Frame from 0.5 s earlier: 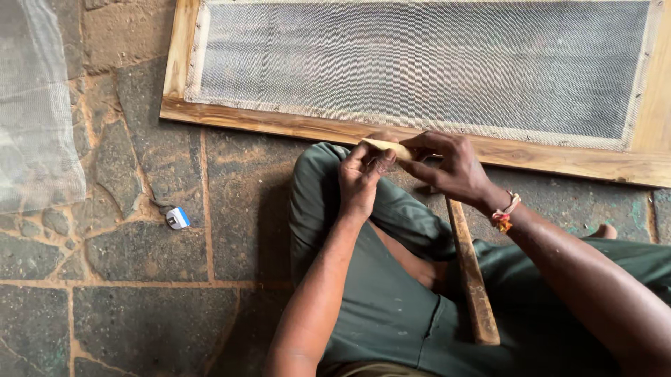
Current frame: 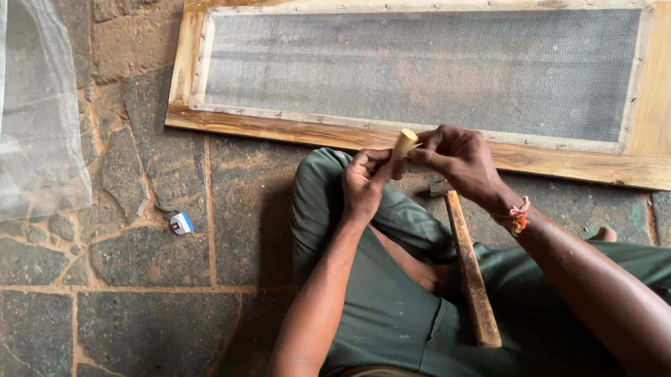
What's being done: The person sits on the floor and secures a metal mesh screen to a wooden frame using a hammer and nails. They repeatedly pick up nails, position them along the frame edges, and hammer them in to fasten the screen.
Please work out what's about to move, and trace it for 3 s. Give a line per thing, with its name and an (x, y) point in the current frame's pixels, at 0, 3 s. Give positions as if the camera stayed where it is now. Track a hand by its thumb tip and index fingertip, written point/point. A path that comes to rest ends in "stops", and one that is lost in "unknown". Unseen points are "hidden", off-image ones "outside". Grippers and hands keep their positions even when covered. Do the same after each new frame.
small pale wooden piece: (403, 150) (260, 280)
left hand: (395, 163)/(393, 157) (265, 281)/(251, 273)

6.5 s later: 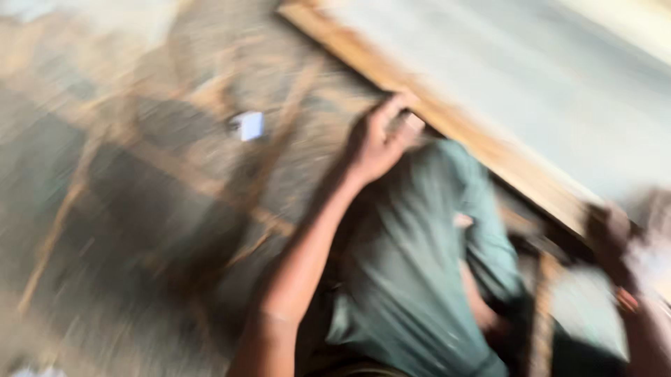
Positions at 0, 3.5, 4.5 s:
wooden frame with mesh screen: (545, 89) hidden (608, 119)
right hand: (603, 212)/(657, 194) outside outside

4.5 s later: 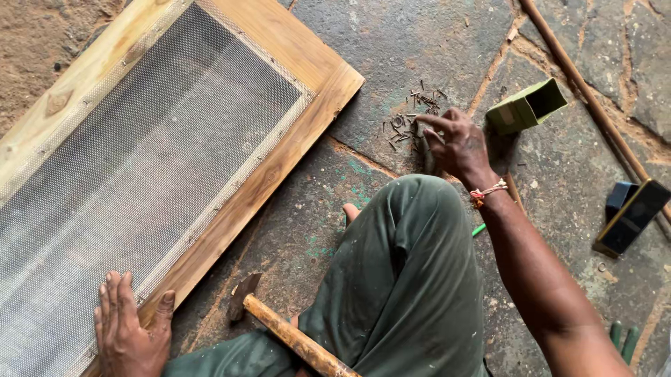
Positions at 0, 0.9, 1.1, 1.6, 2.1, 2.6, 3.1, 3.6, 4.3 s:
small metal nail: hidden (431, 104) (424, 98) (419, 84) (435, 113) (274, 262) (208, 325) (140, 276) (119, 282)
left hand: (169, 297)/(123, 273) (166, 298)/(122, 274) (167, 296)/(124, 274) (174, 275)/(132, 253) (185, 286)/(138, 269) (182, 280)/(143, 263) (221, 302)/(227, 291) (161, 251)/(164, 257) (150, 258)/(146, 260)
right hand: (429, 133)/(425, 123) (434, 108)/(433, 105) (426, 105)/(429, 106) (427, 95)/(431, 97) (444, 82)/(448, 79) (281, 215)/(275, 206) (232, 294)/(237, 280) (188, 251)/(189, 231) (168, 268)/(153, 269)

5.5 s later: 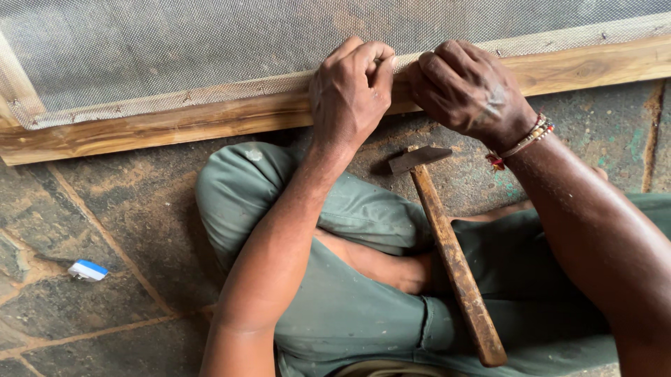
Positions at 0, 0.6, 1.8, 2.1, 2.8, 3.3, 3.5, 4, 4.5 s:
wooden-handled hammer: (453, 257) (460, 255) (471, 159) (473, 155) (475, 148) (471, 154) (471, 165) (487, 160) (461, 173)
left hand: (390, 61)/(386, 64) (392, 67)/(389, 73) (391, 62)/(386, 58) (350, 20)/outside (349, 14)/outside (349, 18)/outside (349, 17)/outside stops
right hand: (414, 84)/(412, 74) (425, 235)/(450, 224) (455, 182)/(470, 126) (457, 182)/(483, 121) (455, 177)/(469, 121) (451, 179)/(461, 126) (457, 178)/(468, 118) (477, 171)/(482, 105) (448, 189)/(449, 139)

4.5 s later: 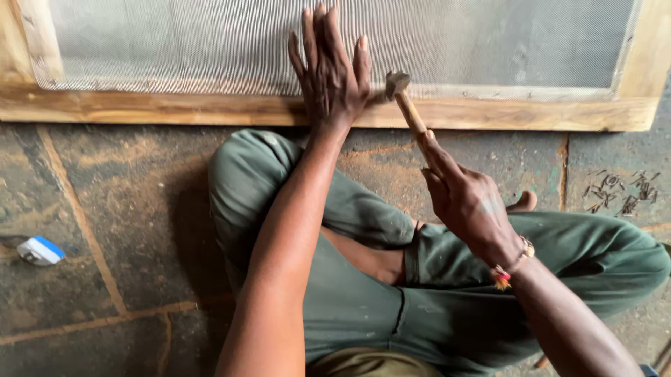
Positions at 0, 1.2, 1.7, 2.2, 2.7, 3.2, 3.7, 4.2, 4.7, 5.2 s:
wooden-handled hammer: (438, 162) (401, 240) stops
wooden frame with mesh screen: (341, 21) (321, 11) outside outside outside outside outside outside stops
small metal nail: hidden hidden hidden hidden hidden hidden hidden hidden (604, 197) (627, 207)
left hand: (362, 43)/(331, 7) (30, 49)/outside unknown
right hand: (428, 175)/(433, 131) (482, 190)/(486, 177) (491, 169)/(500, 157) outside (624, 201)/(622, 200) (609, 207)/(613, 200) (611, 205)/(610, 202) (618, 207)/(616, 204) (603, 198)/(605, 201) (643, 207)/(630, 210)

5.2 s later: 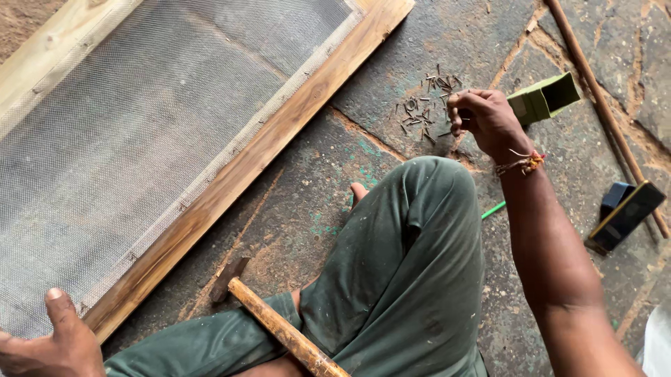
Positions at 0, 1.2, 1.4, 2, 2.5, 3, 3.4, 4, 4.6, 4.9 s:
wooden frame with mesh screen: (124, 128) (168, 130) (140, 141) stops
small metal nail: (449, 106) hidden hidden (255, 305) (141, 212) (153, 213) (157, 215) (159, 215) (163, 219) (168, 217)
left hand: (64, 301)/outside (76, 294)/(21, 303) (252, 287)/(248, 273) (247, 318)/(257, 302) (134, 213)/(144, 219) (146, 213)/(151, 221) (148, 216)/(152, 223) (146, 212)/(155, 223) (158, 219)/(159, 227) (162, 219)/(166, 226)

